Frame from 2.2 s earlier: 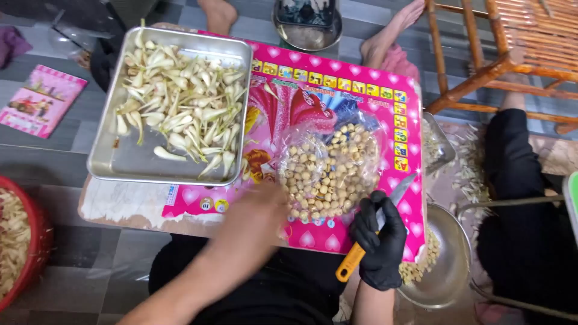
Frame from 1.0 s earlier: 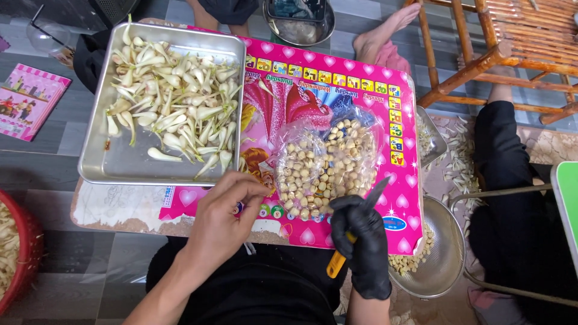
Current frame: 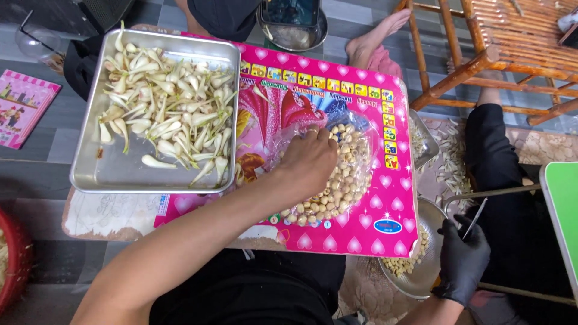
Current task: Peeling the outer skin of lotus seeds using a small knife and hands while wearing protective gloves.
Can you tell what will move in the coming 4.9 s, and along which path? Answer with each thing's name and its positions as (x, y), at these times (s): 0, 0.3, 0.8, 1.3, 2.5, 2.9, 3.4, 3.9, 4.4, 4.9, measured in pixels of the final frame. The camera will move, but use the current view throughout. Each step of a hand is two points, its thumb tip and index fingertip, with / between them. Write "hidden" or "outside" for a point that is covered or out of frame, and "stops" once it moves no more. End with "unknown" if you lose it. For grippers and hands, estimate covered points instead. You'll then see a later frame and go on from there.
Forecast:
small knife with orange handle: (464, 238) (421, 252) (392, 231) (402, 226) (398, 233) (379, 245) (379, 213) (334, 213) (303, 223) (328, 226)
handful of pale lotus seeds: hidden hidden hidden hidden (353, 165) (307, 179) (344, 173) (299, 196) (265, 206) (280, 217)
left hand: (311, 166)/(321, 150) (324, 171)/(337, 148) (343, 205)/(356, 176) (348, 194)/(356, 177) (354, 167)/(352, 158) (323, 188)/(330, 176) (343, 178)/(357, 170) (318, 208)/(321, 190) (280, 212)/(288, 203) (279, 212)/(295, 193)
right hand: (449, 226)/(456, 219) (414, 221)/(423, 236) (373, 210)/(379, 198) (394, 214)/(392, 210) (386, 211)/(379, 207) (409, 212)/(385, 192) (366, 189)/(364, 185) (319, 214)/(324, 194) (287, 221)/(287, 205) (304, 213)/(297, 200)

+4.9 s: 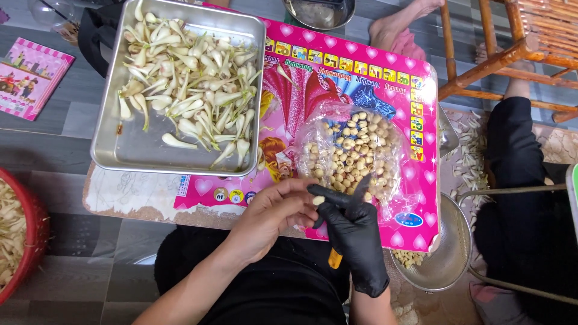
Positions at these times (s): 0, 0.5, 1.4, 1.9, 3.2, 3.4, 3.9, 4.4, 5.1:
small knife with orange handle: (349, 219) (379, 193) (340, 217) (320, 229) (307, 219) (305, 218) (322, 224) stops
handful of pale lotus seeds: (300, 208) (298, 206) (293, 204) (278, 191) (271, 191) (272, 188) (274, 185) (277, 186) (283, 187)
left hand: (300, 203)/(317, 183) (298, 190)/(312, 189) (322, 212)/(319, 197) (305, 196)/(299, 176) (288, 201)/(299, 181) (286, 199)/(300, 177) (284, 192)/(296, 172) (288, 187)/(295, 167) (293, 189)/(301, 173)
right hand: (324, 205)/(317, 191) (366, 185)/(367, 170) (328, 201)/(319, 196) (318, 220)/(314, 186) (300, 218)/(297, 197) (301, 217)/(297, 196) (322, 210)/(316, 184) (328, 208)/(320, 180) (325, 209)/(318, 184)

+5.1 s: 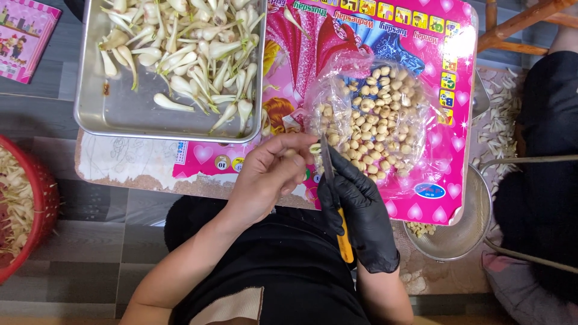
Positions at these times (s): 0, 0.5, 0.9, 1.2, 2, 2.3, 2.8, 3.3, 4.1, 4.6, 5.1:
small knife with orange handle: (335, 199) (331, 200) (329, 198) (326, 198) (336, 198) (332, 198) (326, 200) (332, 199) (319, 184) (342, 184) (339, 184)
handful of pale lotus seeds: (291, 154) (280, 162) (274, 165) (274, 163) (281, 165) (271, 161) (266, 162) (266, 158) (289, 185) (281, 172) (282, 165)
left hand: (302, 157)/(312, 138) (311, 162)/(316, 147) (305, 165)/(310, 152) (299, 166)/(307, 152) (300, 171)/(308, 163) (292, 166)/(299, 155) (293, 170)/(297, 156) (291, 165)/(292, 150) (287, 158)/(318, 151) (306, 178)/(310, 162) (296, 161)/(306, 153)
right hand: (339, 181)/(332, 152) (327, 197)/(324, 163) (326, 197)/(319, 169) (323, 202)/(311, 164) (338, 195)/(328, 151) (333, 192)/(323, 159) (320, 207)/(308, 170) (331, 201)/(325, 156) (304, 185)/(301, 164) (321, 175)/(320, 169) (316, 173)/(311, 163)

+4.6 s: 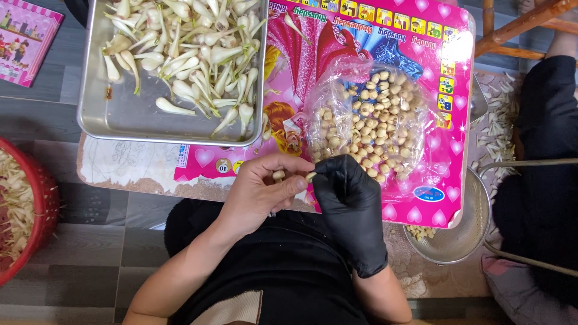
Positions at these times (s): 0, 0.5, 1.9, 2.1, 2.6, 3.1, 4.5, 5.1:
small knife with orange handle: (340, 188) (336, 188) (332, 208) (334, 216) (329, 183) (344, 205) (345, 231) (345, 222)
handful of pale lotus seeds: (280, 176) (280, 169) (271, 159) (274, 164) hidden hidden hidden hidden
handful of pale lotus seeds: hidden hidden hidden hidden hidden hidden (400, 111) (373, 97)
left hand: (304, 182)/(307, 167) (294, 165)/(304, 158) (280, 160)/(288, 148) (271, 156)/(280, 153) (464, 264)/(482, 269) (555, 248)/(563, 231) (385, 113)/(408, 97) (387, 64)/(404, 65)
right hand: (319, 179)/(317, 173) (314, 177)/(309, 167) (325, 192)/(315, 160) (319, 200)/(309, 156) (336, 185)/(331, 148) (347, 194)/(341, 166) (322, 200)/(316, 200) (325, 195)/(315, 166)

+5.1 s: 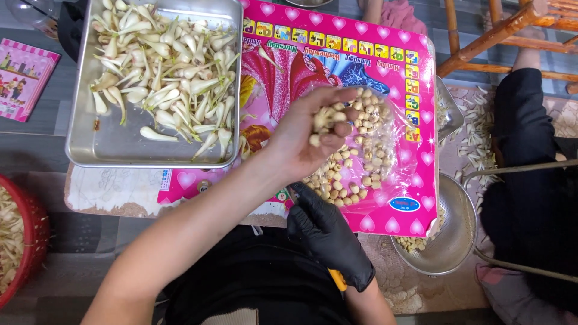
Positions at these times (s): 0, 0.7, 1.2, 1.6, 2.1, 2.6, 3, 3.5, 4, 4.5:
small knife with orange handle: (314, 239) (319, 224) (309, 230) (310, 230) (309, 231) (310, 230) (314, 230) (318, 226) (311, 231) (313, 232)
handful of pale lotus seeds: (328, 123) (262, 170) (260, 180) stops
left hand: (336, 94)/(351, 95) (279, 172)/(284, 161) (284, 183)/(287, 174) (282, 184)/(283, 165) (281, 184)/(285, 170) (283, 189)/(283, 173) (283, 193)/(285, 178) (280, 182)/(285, 165) (280, 181)/(285, 166) (261, 166)/(278, 167)
right hand: (295, 214)/(285, 188) (315, 203)/(312, 163) (297, 218)/(292, 177) (298, 216)/(292, 176) (298, 216)/(290, 179) (299, 216)/(290, 182) (302, 218)/(292, 183) (316, 208)/(301, 177) (306, 212)/(295, 180) (312, 218)/(296, 186)

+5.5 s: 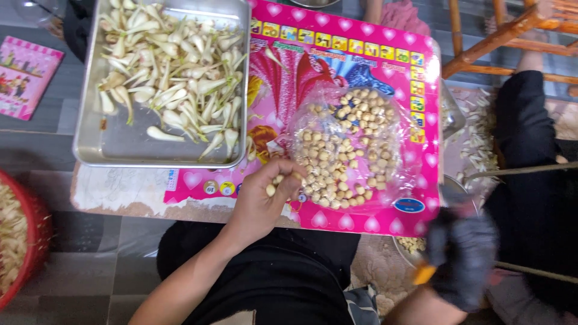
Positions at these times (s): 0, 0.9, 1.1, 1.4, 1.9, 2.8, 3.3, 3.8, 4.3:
small knife with orange handle: (443, 248) (528, 293) (555, 262) (506, 227) (434, 122) (315, 198) (310, 184) (353, 211) (351, 225)
round metal colander with split lotus seeds: (433, 222) (548, 201) (552, 149) (455, 117) (357, 28) (152, 153) (147, 120) (153, 121) (153, 121)
handful of pale lotus seeds: (275, 184) (285, 191) (330, 211) (339, 185) (307, 185) (196, 317) (148, 143) (193, 284) (305, 188)
left hand: (299, 180)/(303, 177) (309, 185)/(313, 185) (338, 221)/(334, 218) (334, 186)/(342, 187) (328, 188)/(332, 191) (219, 318)/(219, 316) (167, 142)/(176, 130) (256, 270)/(261, 272) (308, 180)/(330, 166)
right hand: (460, 224)/(445, 206) (545, 248)/(538, 250) outside (524, 162)/(516, 151) (435, 53)/(431, 62) (281, 145)/(269, 133) (285, 111)/(275, 107) (374, 189)/(334, 155) (355, 204)/(338, 169)

